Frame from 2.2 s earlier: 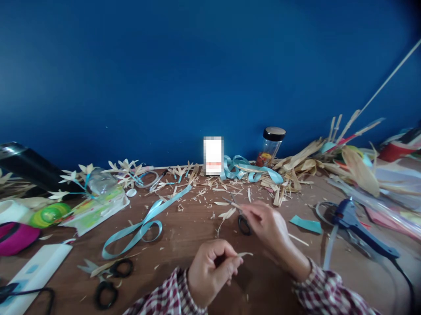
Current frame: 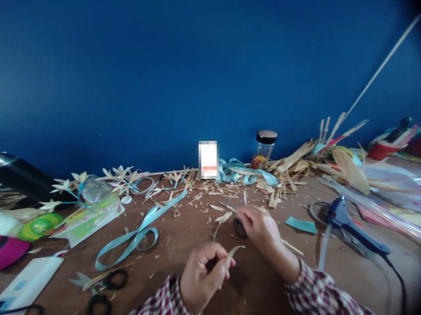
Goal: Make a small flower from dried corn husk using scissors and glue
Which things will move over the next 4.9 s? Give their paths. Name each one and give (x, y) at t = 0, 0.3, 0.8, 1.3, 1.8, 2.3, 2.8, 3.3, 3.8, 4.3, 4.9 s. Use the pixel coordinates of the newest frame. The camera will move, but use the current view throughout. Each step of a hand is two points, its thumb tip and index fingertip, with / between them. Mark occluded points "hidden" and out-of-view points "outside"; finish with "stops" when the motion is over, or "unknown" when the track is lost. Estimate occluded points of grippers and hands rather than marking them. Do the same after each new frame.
thin wooden stick: (259, 227) (263, 224) (262, 229) (253, 225) (223, 191) (235, 168) (260, 167) (293, 142) (281, 179) (270, 196) (270, 196)
curled corn husk petal: (236, 249) (211, 218) (219, 209) hidden hidden hidden hidden hidden hidden hidden hidden
left hand: (227, 251)/(229, 262) (213, 222)/(215, 225) (216, 209)/(217, 212) (231, 210)/(225, 201) (195, 184)/(197, 184) (197, 167)/(200, 165) (229, 163)/(231, 163) (261, 151)/(262, 151) (252, 173)/(253, 174) (243, 172)/(243, 171) (209, 213)/(213, 211)
right hand: (240, 215)/(235, 217) (247, 208)/(241, 208) (245, 213)/(240, 214) (242, 215)/(235, 210) (241, 240)/(234, 244) (233, 242)/(224, 237) (232, 244)/(222, 236) (228, 246)/(231, 248) (227, 247)/(230, 248) (232, 245)/(224, 238) (232, 243)/(223, 241)

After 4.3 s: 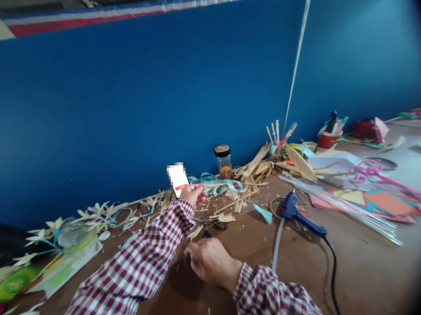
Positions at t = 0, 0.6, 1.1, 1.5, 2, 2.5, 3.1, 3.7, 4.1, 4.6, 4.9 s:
left hand: (204, 187)/(204, 186) (176, 233)/(180, 231) (185, 232)/(191, 226) (182, 237)/(190, 237) (174, 247)/(180, 243) (172, 261)/(179, 256) (173, 251)/(178, 247) (185, 238)/(189, 236) (183, 241)/(188, 239) (183, 241)/(189, 240) (185, 241)/(188, 242)
right hand: (194, 259)/(188, 254) (196, 257)/(189, 257) (204, 235)/(204, 236) (204, 235)/(203, 236) (202, 235)/(202, 237) (197, 239)/(198, 240) (196, 237)/(195, 237) (198, 239)/(197, 239) (198, 239)/(197, 240) stops

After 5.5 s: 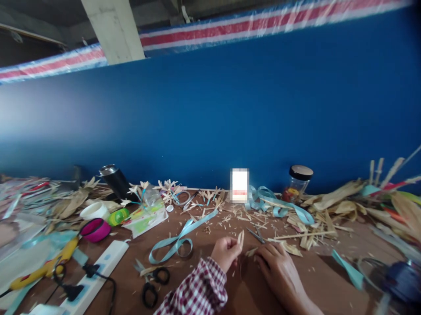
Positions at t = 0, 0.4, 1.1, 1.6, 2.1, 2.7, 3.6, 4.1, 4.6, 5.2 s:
curled corn husk petal: (241, 237) (245, 246) (244, 244) (246, 247) (250, 252) (248, 249) (250, 251) (248, 248) stops
left hand: (243, 244)/(241, 252) (247, 254)/(244, 261) (248, 251)/(246, 253) (249, 255)/(248, 258) (252, 260)/(250, 262) (251, 255)/(249, 256) (253, 261)/(250, 262) (252, 256)/(248, 261) stops
right hand: (260, 255)/(256, 256) (258, 250)/(255, 250) (256, 246)/(256, 251) (253, 251)/(251, 250) (255, 251)/(255, 254) (252, 248)/(256, 262) (253, 251)/(254, 262) (249, 251)/(250, 258) (250, 250)/(250, 259) (253, 247)/(252, 259)

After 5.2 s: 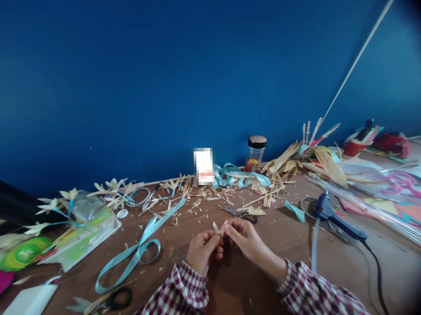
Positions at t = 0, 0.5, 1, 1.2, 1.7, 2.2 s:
small corn husk petal: (223, 230) (224, 228) (224, 227) (224, 227) (221, 231) (220, 217)
left hand: (224, 234)/(222, 239) (224, 234)/(223, 238) (224, 236)/(224, 240) (224, 236)/(222, 240) (220, 232)/(217, 237) (215, 228)/(214, 235)
right hand: (224, 224)/(225, 236) (223, 230)/(223, 238) (222, 229)/(224, 238) (222, 229)/(224, 238) (224, 225)/(223, 229) (221, 210)/(220, 210)

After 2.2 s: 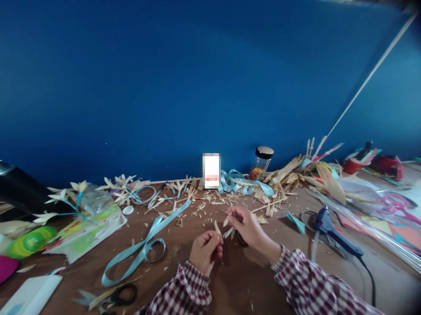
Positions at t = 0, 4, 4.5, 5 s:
blue hot glue gun: (327, 225) (361, 223) (392, 223) (348, 226)
left hand: (223, 232)/(220, 239) (217, 240)/(215, 235) (222, 242)/(220, 236) unknown
right hand: (229, 215)/(227, 215) (367, 239)/(364, 235) (382, 237)/(376, 239) (354, 235)/(344, 244)

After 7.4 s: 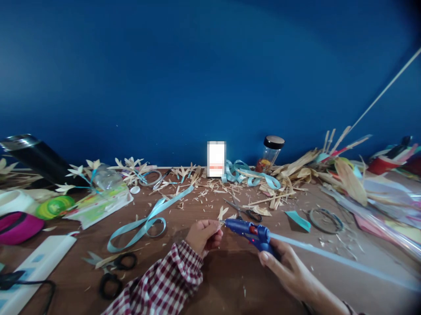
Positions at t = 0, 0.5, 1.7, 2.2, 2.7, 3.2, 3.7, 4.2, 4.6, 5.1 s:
blue hot glue gun: (253, 234) (253, 234) (252, 236) (299, 233) (342, 231) stops
curled corn husk petal: (220, 214) (220, 213) (220, 214) (217, 212) (217, 212) (212, 210) (200, 202) (203, 204) (205, 206) (208, 208)
left hand: (223, 222)/(219, 228) (224, 221)/(220, 228) (224, 222)/(219, 228) (218, 222)/(217, 227) (218, 223)/(217, 225) (211, 217)/(212, 220) (205, 208)/(202, 211) (208, 210)/(207, 212) (209, 213)/(209, 212) (212, 215)/(209, 218)

